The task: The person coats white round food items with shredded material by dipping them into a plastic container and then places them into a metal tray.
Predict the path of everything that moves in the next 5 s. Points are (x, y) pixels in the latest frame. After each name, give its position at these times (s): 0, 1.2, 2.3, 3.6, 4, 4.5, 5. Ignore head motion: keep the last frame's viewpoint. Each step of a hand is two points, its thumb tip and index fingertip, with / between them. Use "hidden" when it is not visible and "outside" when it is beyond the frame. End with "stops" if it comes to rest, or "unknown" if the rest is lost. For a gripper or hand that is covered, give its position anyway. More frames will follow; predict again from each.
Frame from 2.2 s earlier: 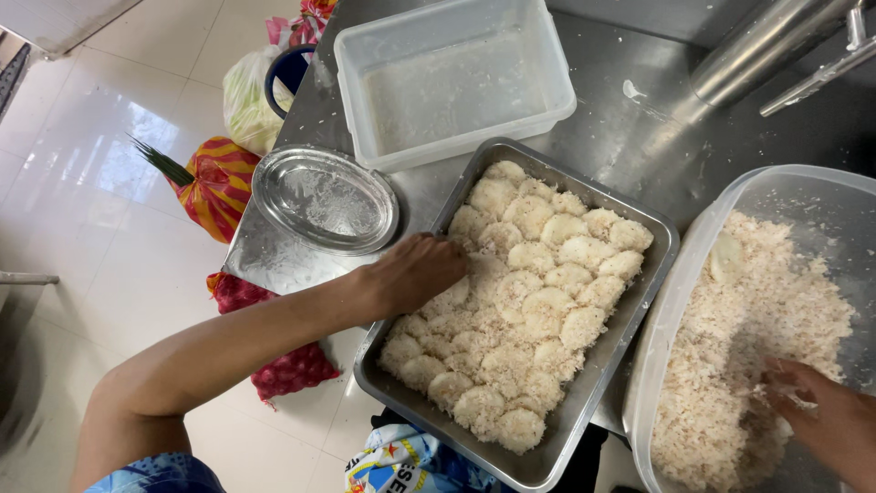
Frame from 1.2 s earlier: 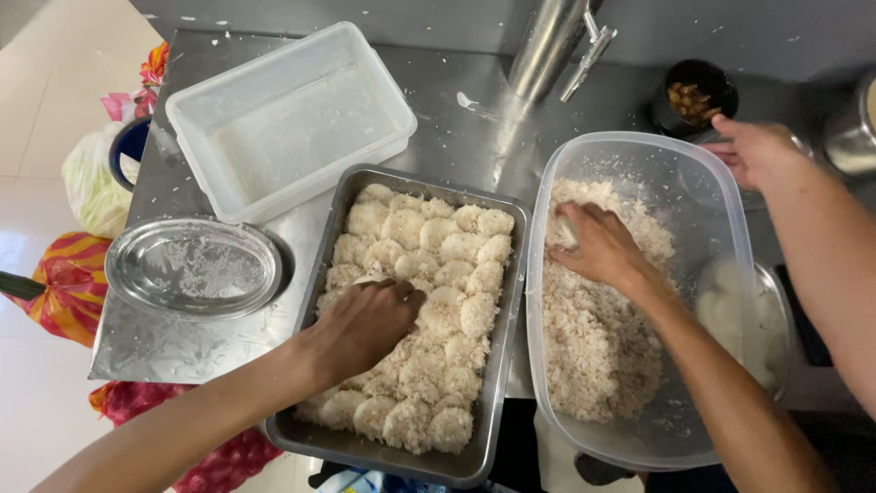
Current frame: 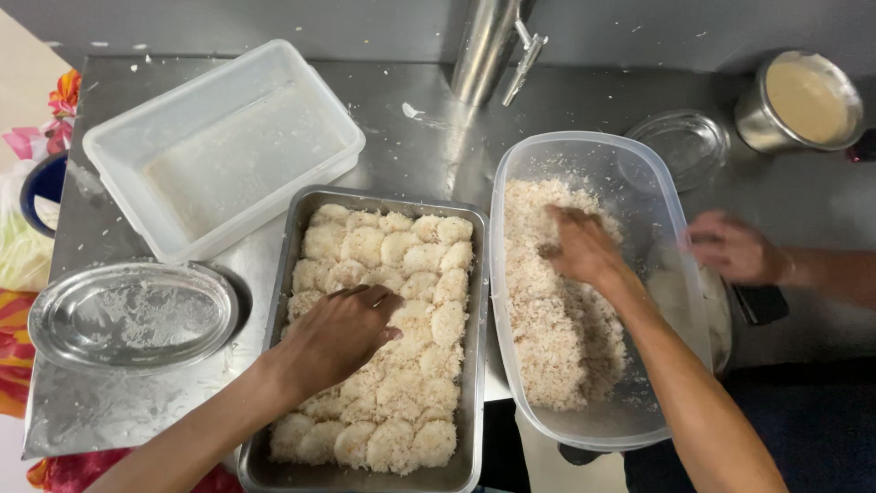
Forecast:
left hand: (396, 327)/(389, 306) (415, 316)/(411, 285) (508, 296)/(498, 275) (382, 353)/(393, 344) (392, 338)/(397, 327) (393, 337)/(396, 324) (391, 327)/(399, 315)
right hand: (550, 255)/(552, 203) (544, 310)/(545, 262) (550, 334)/(554, 320) (586, 318)/(541, 301) (606, 363)/(597, 342) (753, 399)/(765, 379) (717, 371)/(705, 367)

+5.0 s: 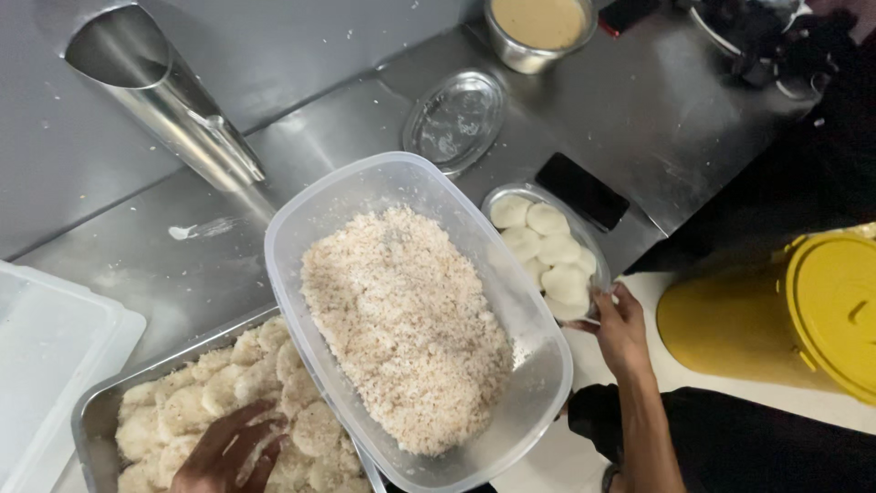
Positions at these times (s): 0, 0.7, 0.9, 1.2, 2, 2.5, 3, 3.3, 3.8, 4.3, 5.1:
oval metal plate: (547, 253) (583, 198) (403, 251) (376, 271) (374, 230) (411, 223) (545, 172) (590, 227) (517, 259) stops
batch of white dough discs: (546, 253) (570, 210) (403, 268) (400, 269) (389, 271) (349, 304) (349, 304) (349, 304) (349, 304) (349, 304) hidden
left hand: (274, 449)/(275, 433) (314, 394)/(306, 372) (340, 369)/(327, 344) (341, 348)/(331, 332) (331, 267)/(344, 243) (336, 243)/(356, 210) (317, 257)/(307, 227) (353, 283)/(352, 262) (374, 328)/(364, 306) (412, 379)/(408, 346) (338, 233)/(350, 219)
right hand: (601, 295)/(591, 297) (654, 272)/(661, 280) (491, 273)/(494, 281) (458, 277)/(440, 279) (455, 229)/(438, 228) (508, 218)/(512, 230) (647, 188)/(649, 211) (640, 268)/(638, 288) (535, 322)/(548, 287) (421, 375)/(415, 314) (420, 251)/(404, 216)

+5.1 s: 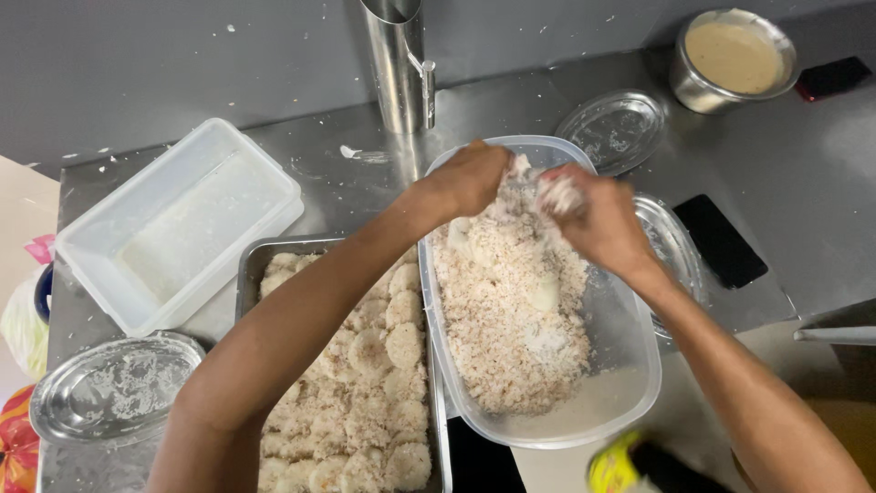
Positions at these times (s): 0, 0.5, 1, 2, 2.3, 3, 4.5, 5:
clump of coconut-coated dough discs: hidden hidden hidden hidden hidden hidden (498, 213) (516, 181)
left hand: (485, 188)/(494, 180) (470, 277)/(498, 187) (477, 274)/(501, 235) (488, 281)/(519, 218) (485, 277)/(518, 229) (464, 276)/(473, 224) (462, 243)/(494, 186) (502, 218)/(507, 156)
right hand: (553, 228)/(547, 192) (505, 275)/(524, 215) (556, 348)/(541, 326) (514, 280)/(529, 217) (569, 302)/(543, 285) (503, 276)/(502, 242) (496, 240)/(501, 195) (520, 220)/(512, 176)

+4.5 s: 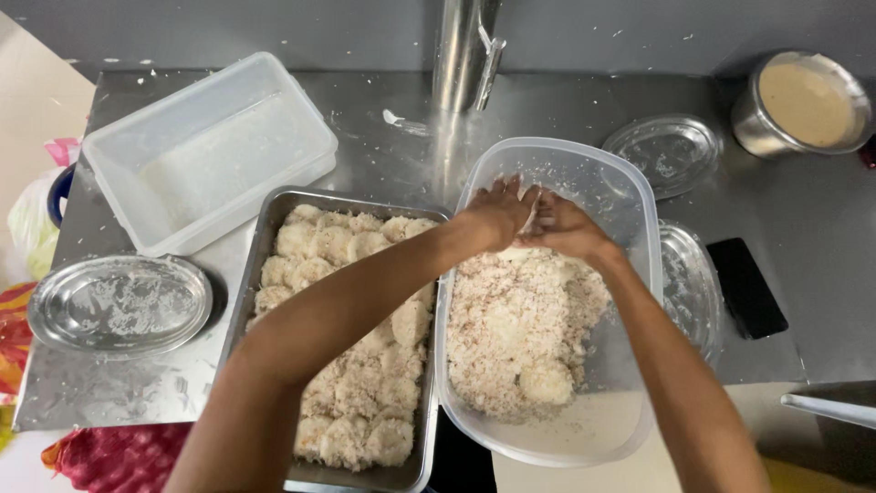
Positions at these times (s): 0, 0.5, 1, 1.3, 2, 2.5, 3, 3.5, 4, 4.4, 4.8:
clump of coconut-coated dough discs: (531, 219) (561, 191) (572, 272) (568, 292) (558, 257) (569, 282) (490, 289) (490, 289) hidden hidden hidden
coconut-coated dough disc: hidden hidden hidden hidden hidden hidden hidden hidden hidden (522, 264) (572, 200)
left hand: (485, 242)/(531, 191) (535, 226)/(553, 163) (546, 279)/(558, 260) (537, 313)/(562, 279) (533, 287)/(553, 257) (542, 264)/(558, 254) (501, 258)/(499, 256) (501, 243)/(511, 227) (488, 240)/(509, 217) (487, 281)/(518, 235) (560, 213)/(558, 177)
right hand: (521, 246)/(534, 201) (553, 231)/(554, 184) (568, 293)/(568, 260) (562, 318)/(574, 277) (557, 284)/(558, 255) (554, 303)/(554, 259) (514, 363)/(500, 330) (485, 326)/(465, 312) (560, 286)/(538, 251) (529, 303)/(541, 244) (577, 230)/(580, 189)

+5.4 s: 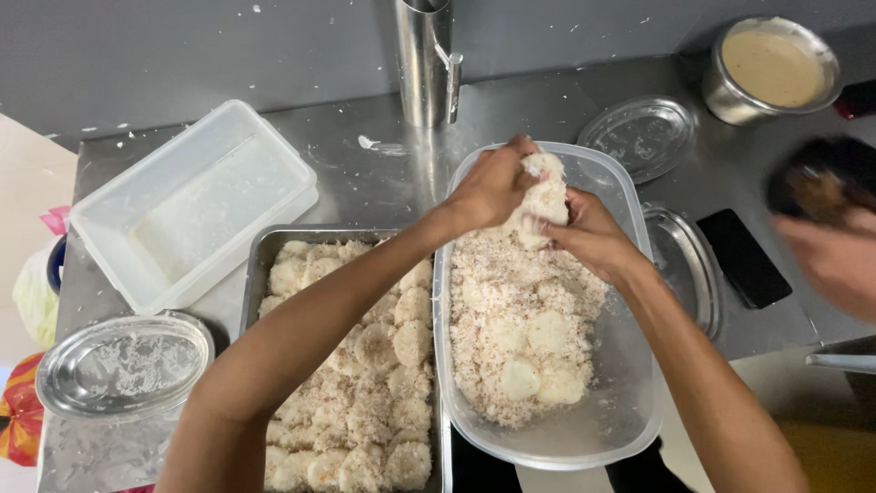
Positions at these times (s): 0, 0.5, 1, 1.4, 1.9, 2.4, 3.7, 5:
coconut-coated dough disc: (543, 196) (523, 263) (495, 259) (520, 268) hidden hidden hidden hidden
left hand: (536, 180)/(529, 155) (484, 256)/(488, 246) (484, 265)/(491, 253) (485, 246)/(493, 236) (487, 226)/(492, 217) (506, 270)/(499, 249) (489, 265)/(496, 249) (279, 379)/(301, 347)
right hand: (533, 228)/(528, 206) (563, 280)/(532, 258) (524, 277)/(516, 264) (542, 249)/(530, 232) (474, 284)/(469, 266) (559, 250)/(542, 237) (523, 267)/(534, 249) (363, 396)/(354, 376)

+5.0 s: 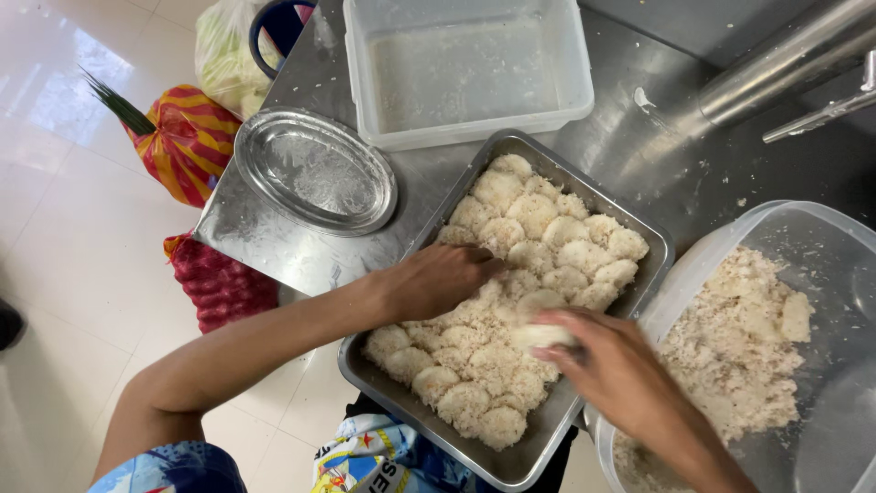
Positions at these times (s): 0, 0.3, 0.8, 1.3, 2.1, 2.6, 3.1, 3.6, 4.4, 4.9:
coconut-coated dough disc: (545, 337) (494, 317) (489, 319) (492, 314) (496, 304) stops
left hand: (466, 278)/(502, 262) (454, 273)/(469, 249) (442, 270)/(446, 250) (446, 275)/(460, 254) (490, 305)/(484, 255) (524, 280)/(524, 239) (550, 289)/(549, 244) (542, 271)/(544, 227) (518, 259)/(515, 216) (514, 251)/(515, 214)
right hand: (548, 353)/(539, 325) (513, 319)/(517, 291) (533, 318)/(508, 277) (522, 314)/(479, 279) (753, 348)/(755, 323) (687, 367)/(691, 310) (723, 351)/(737, 310) (756, 368)/(741, 327) (725, 367)/(729, 328) (716, 370)/(726, 323)

